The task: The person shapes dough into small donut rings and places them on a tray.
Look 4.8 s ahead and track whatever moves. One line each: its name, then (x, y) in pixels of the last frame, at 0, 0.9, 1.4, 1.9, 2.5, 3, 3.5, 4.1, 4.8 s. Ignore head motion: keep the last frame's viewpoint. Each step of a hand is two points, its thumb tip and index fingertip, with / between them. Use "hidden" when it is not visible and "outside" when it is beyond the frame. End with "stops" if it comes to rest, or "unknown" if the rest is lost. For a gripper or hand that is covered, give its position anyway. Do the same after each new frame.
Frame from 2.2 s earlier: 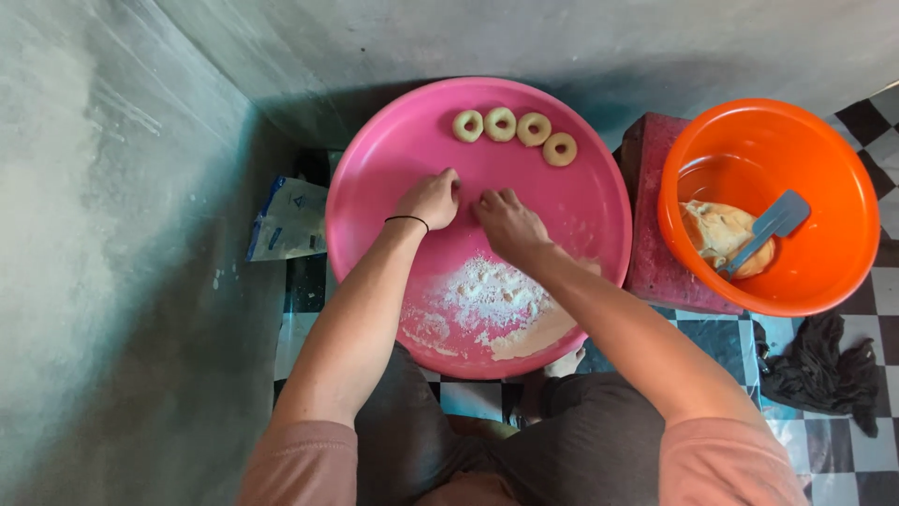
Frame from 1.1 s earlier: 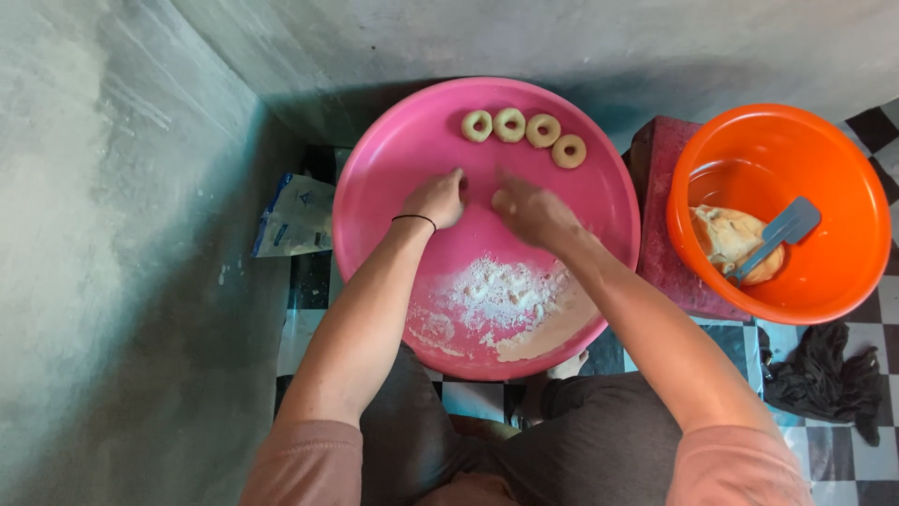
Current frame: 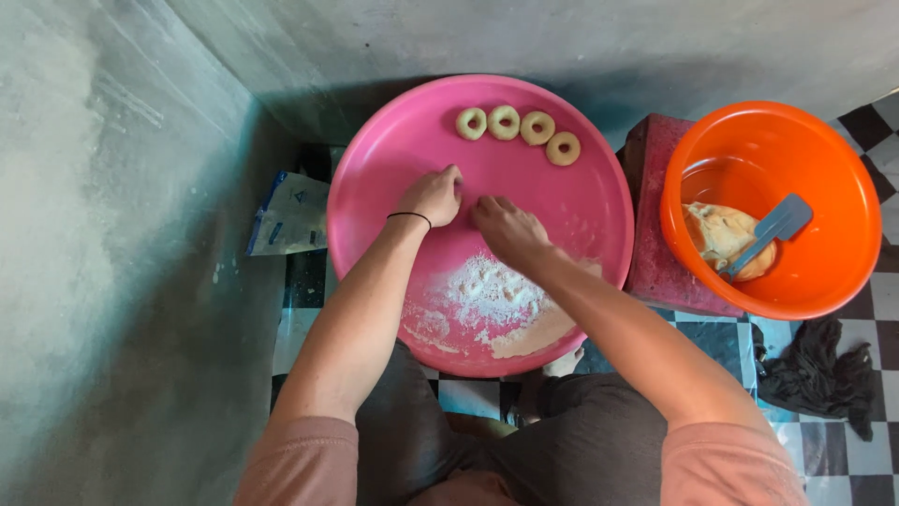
small piece of pale dough: hidden (490, 182) (500, 197) (496, 200) (498, 175) (499, 187) (500, 200) (495, 201) (495, 191)
right hand: (481, 222)/(474, 209) (488, 195)/(488, 177) (505, 203)/(497, 189) (494, 220)/(492, 175) (487, 196)/(488, 159) (485, 211)/(482, 195) (505, 182)/(513, 144) (506, 206)/(499, 188) (494, 225)/(487, 183)

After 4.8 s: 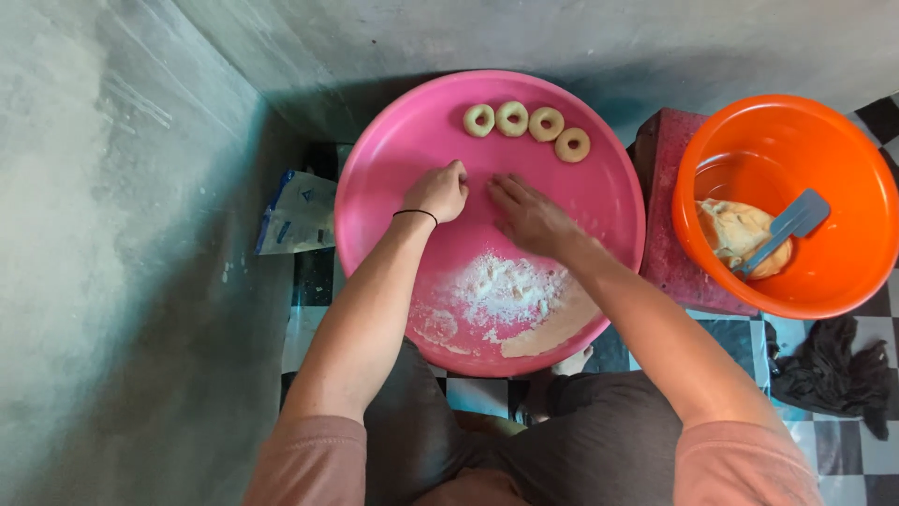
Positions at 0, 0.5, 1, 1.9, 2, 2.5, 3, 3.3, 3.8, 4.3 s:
small piece of pale dough: (499, 187) (499, 180) (504, 182) (524, 190) (520, 202) (516, 201) (530, 205) (523, 214) (516, 205) hidden
left hand: (460, 188)/(460, 182) (457, 190)/(459, 182) (459, 178)/(460, 180) (491, 114)/(564, 132) (502, 120)/(553, 155) (492, 124)/(527, 179) (513, 143)/(547, 151) (511, 142)/(542, 167) (502, 142)/(549, 134) (515, 183)/(577, 140)
right hand: (497, 221)/(491, 179) (492, 192)/(491, 170) (502, 211)/(492, 189) (502, 211)/(547, 130) (504, 213)/(536, 136) (512, 227)/(536, 146) (517, 227)/(542, 145) (520, 237)/(527, 163) (534, 237)/(569, 151) (485, 255)/(480, 179)

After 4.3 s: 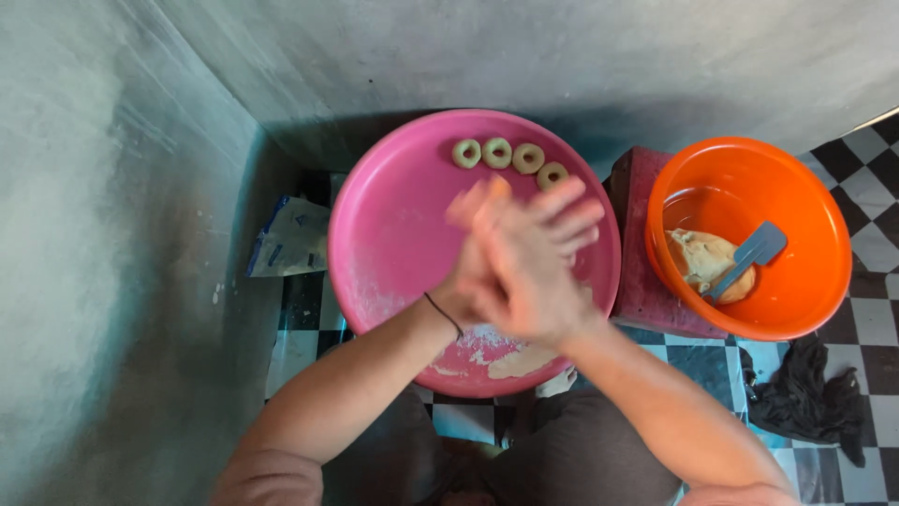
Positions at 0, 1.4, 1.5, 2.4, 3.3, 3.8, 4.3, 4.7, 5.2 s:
small piece of pale dough: hidden (529, 259) (524, 257) (477, 248) (489, 245) (488, 227) (475, 229) (474, 228) (486, 239)
left hand: (498, 202)/(553, 167) (487, 180)/(573, 182) (480, 173)/(561, 166) (445, 163)/(520, 148) (449, 161)/(533, 151) (455, 158)/(526, 155) (430, 152)/(509, 136) (427, 149)/(507, 133) (453, 153)/(528, 142)
right hand: (473, 268)/(468, 199) (484, 273)/(532, 194) (470, 299)/(482, 254) (455, 260)/(459, 194) (458, 260)/(488, 189) (510, 237)/(528, 181) (488, 259)/(473, 226) (490, 257)/(474, 224) (491, 243)/(501, 210)

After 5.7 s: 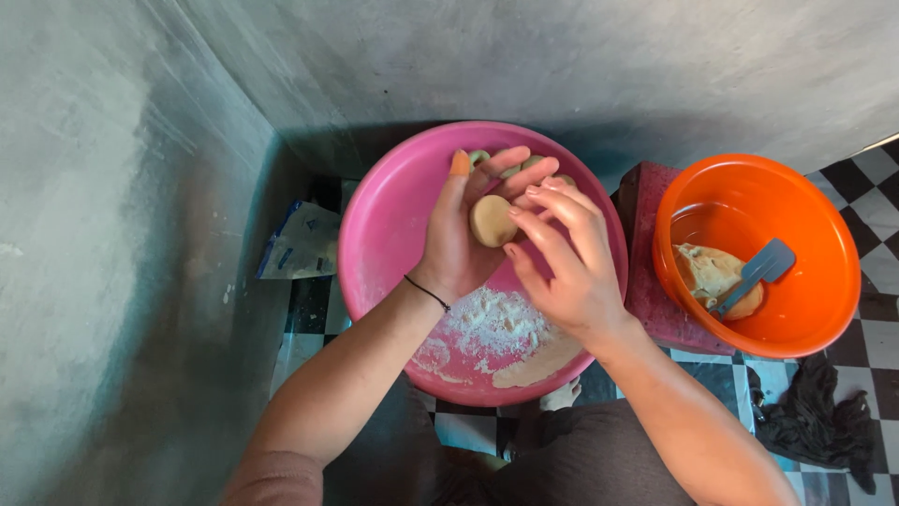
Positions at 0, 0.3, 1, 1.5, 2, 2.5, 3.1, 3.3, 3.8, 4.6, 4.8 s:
small piece of pale dough: (493, 221) (486, 224) (539, 217) (532, 222) (532, 223) (527, 225) (527, 217) (530, 221) (524, 225) (525, 221) (526, 217)
left hand: (457, 156)/(521, 150) (452, 154)/(521, 146) (537, 228)/(536, 204) (538, 234)/(530, 214) (526, 235)/(521, 224) (524, 205)/(525, 223) (517, 196)/(522, 221) (520, 205)/(519, 223) (523, 221)/(518, 232) (515, 193)/(530, 225) (514, 195)/(537, 220)
right hand: (502, 243)/(506, 208) (495, 248)/(486, 222) (544, 223)/(550, 195) (536, 229)/(533, 196) (536, 235)/(530, 204) (537, 222)/(527, 188) (534, 224)/(538, 189) (528, 226)/(526, 192) (535, 229)/(533, 194) (533, 229)/(532, 193) (537, 223)/(539, 188)

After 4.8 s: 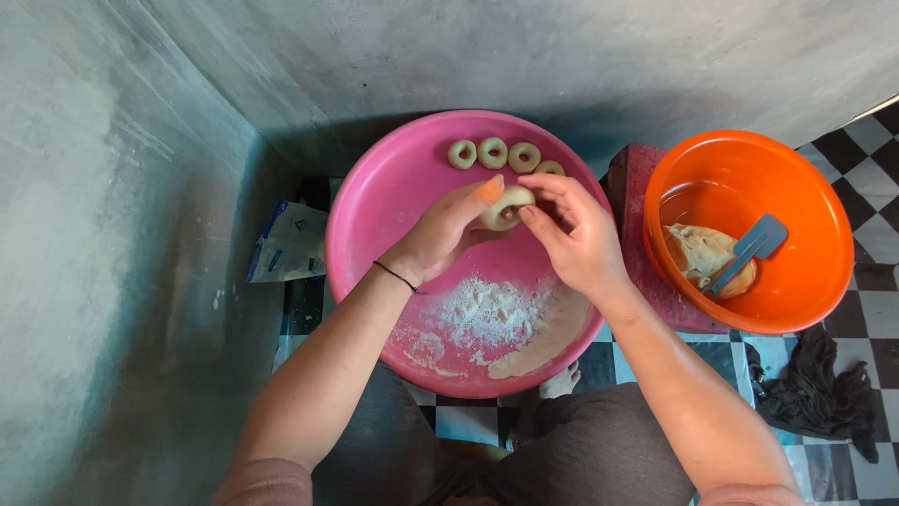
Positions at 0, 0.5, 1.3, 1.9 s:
left hand: (494, 185)/(519, 208) (494, 180)/(516, 216) (493, 178)/(510, 219) (477, 170)/(507, 198)
right hand: (519, 211)/(518, 176) (515, 213)/(511, 181) (516, 211)/(513, 183) (504, 232)/(505, 194)

